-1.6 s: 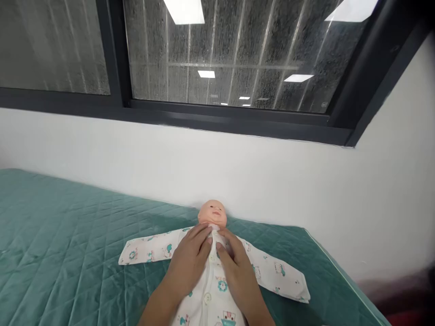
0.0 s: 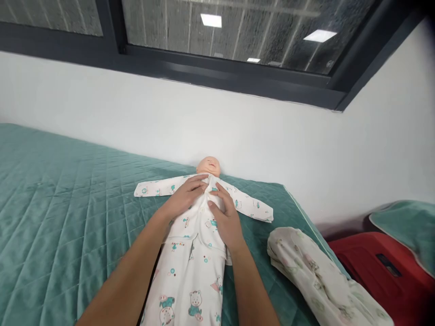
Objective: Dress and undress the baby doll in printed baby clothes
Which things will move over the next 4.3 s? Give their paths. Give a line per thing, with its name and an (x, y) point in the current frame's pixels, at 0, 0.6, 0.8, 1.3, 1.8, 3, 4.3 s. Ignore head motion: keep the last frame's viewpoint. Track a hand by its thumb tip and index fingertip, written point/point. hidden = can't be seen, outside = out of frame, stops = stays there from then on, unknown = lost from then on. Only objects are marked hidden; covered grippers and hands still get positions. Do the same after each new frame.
printed baby shirt: (203, 206) (204, 208) (204, 209) (202, 208) (202, 207) (204, 208) (219, 202)
left hand: (207, 185)/(213, 191) (211, 187)/(209, 191) (210, 186)/(206, 194) (202, 207)/(205, 211) (201, 209)/(208, 208) (202, 207)/(209, 205) (190, 191)/(190, 192)
right hand: (212, 201)/(211, 193) (212, 199)/(213, 191) (211, 201)/(213, 189) (206, 208)/(211, 187) (205, 208)/(210, 187) (206, 206)/(210, 188) (225, 194)/(226, 194)

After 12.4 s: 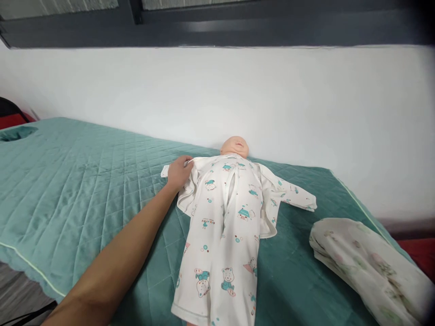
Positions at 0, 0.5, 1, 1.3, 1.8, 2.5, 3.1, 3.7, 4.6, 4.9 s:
printed baby shirt: (265, 192) (189, 185) (181, 181) (180, 182) (183, 187) (189, 196) (189, 196) (277, 200) (295, 214) (290, 214)
baby doll: (230, 186) (230, 186) (230, 186) (230, 186) (229, 181) (238, 181) (235, 182) (228, 182) (225, 179) (224, 178)
left hand: (191, 161)/(193, 160) (196, 161)/(195, 159) (195, 160)/(193, 162) (194, 159)/(194, 161) (193, 163)/(196, 161) (183, 173)/(192, 164) (185, 171)/(192, 161) (188, 169)/(190, 161) (274, 182)/(271, 177) (272, 184)/(269, 176)

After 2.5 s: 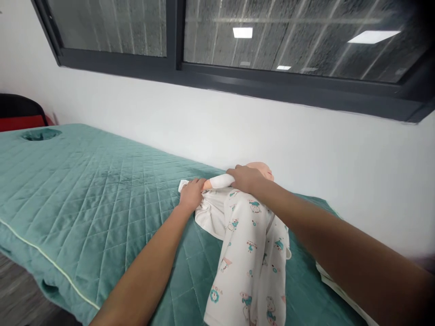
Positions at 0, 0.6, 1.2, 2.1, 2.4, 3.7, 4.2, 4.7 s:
printed baby shirt: (213, 213) (213, 213) (290, 224) (310, 237) (304, 237) (299, 233) (295, 234) (289, 222)
baby doll: (251, 204) (247, 204) (238, 203) (235, 201) (233, 200) (226, 195) (226, 196) (240, 197)
left hand: (199, 191)/(207, 183) (202, 189)/(207, 181) (205, 188)/(206, 181) (281, 208)/(277, 203) (278, 210)/(275, 202) (269, 205)/(268, 202) (270, 204)/(270, 198) (229, 187)/(224, 182)
right hand: (234, 184)/(229, 179) (252, 179)/(245, 176) (303, 209)/(294, 197) (287, 206)/(285, 192) (286, 205)/(282, 194) (290, 210)/(278, 202) (276, 209)/(274, 200) (284, 207)/(281, 194)

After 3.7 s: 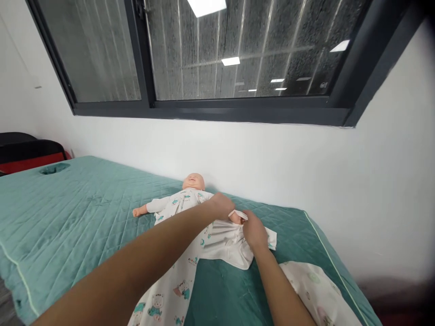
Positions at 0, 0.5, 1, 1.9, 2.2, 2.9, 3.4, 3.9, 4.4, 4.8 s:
printed baby pants: (173, 285) (173, 285) (173, 285) (173, 285) (181, 236) (175, 242) (169, 270) (170, 285) (169, 283) (173, 269)
left hand: (226, 216)/(227, 214) (226, 215)/(229, 209) (175, 200)/(177, 196) (187, 193)/(190, 190) (188, 200)/(190, 193) (185, 200)/(187, 201) (181, 209)/(179, 210) (163, 229)/(168, 226) (166, 225)/(172, 222) (170, 219)/(177, 214)
right hand: (249, 221)/(241, 213) (237, 220)/(238, 211) (243, 218)/(242, 204) (239, 211)/(248, 206) (209, 205)/(213, 199) (193, 208)/(197, 207) (196, 213)/(200, 222) (212, 231)/(213, 236) (203, 242)/(207, 248) (198, 244)/(204, 245)

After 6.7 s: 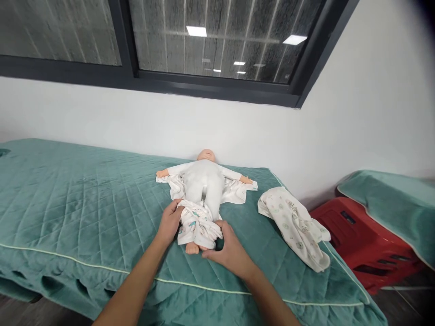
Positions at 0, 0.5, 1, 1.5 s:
printed baby pants: (198, 224) (202, 228) (200, 244) (196, 252)
left hand: (186, 207)/(189, 206) (198, 250)/(193, 221) (181, 244)/(189, 234) (159, 193)/(163, 196)
right hand: (205, 251)/(211, 227) (207, 243)/(213, 224) (223, 238)/(227, 231) (257, 246)/(242, 215)

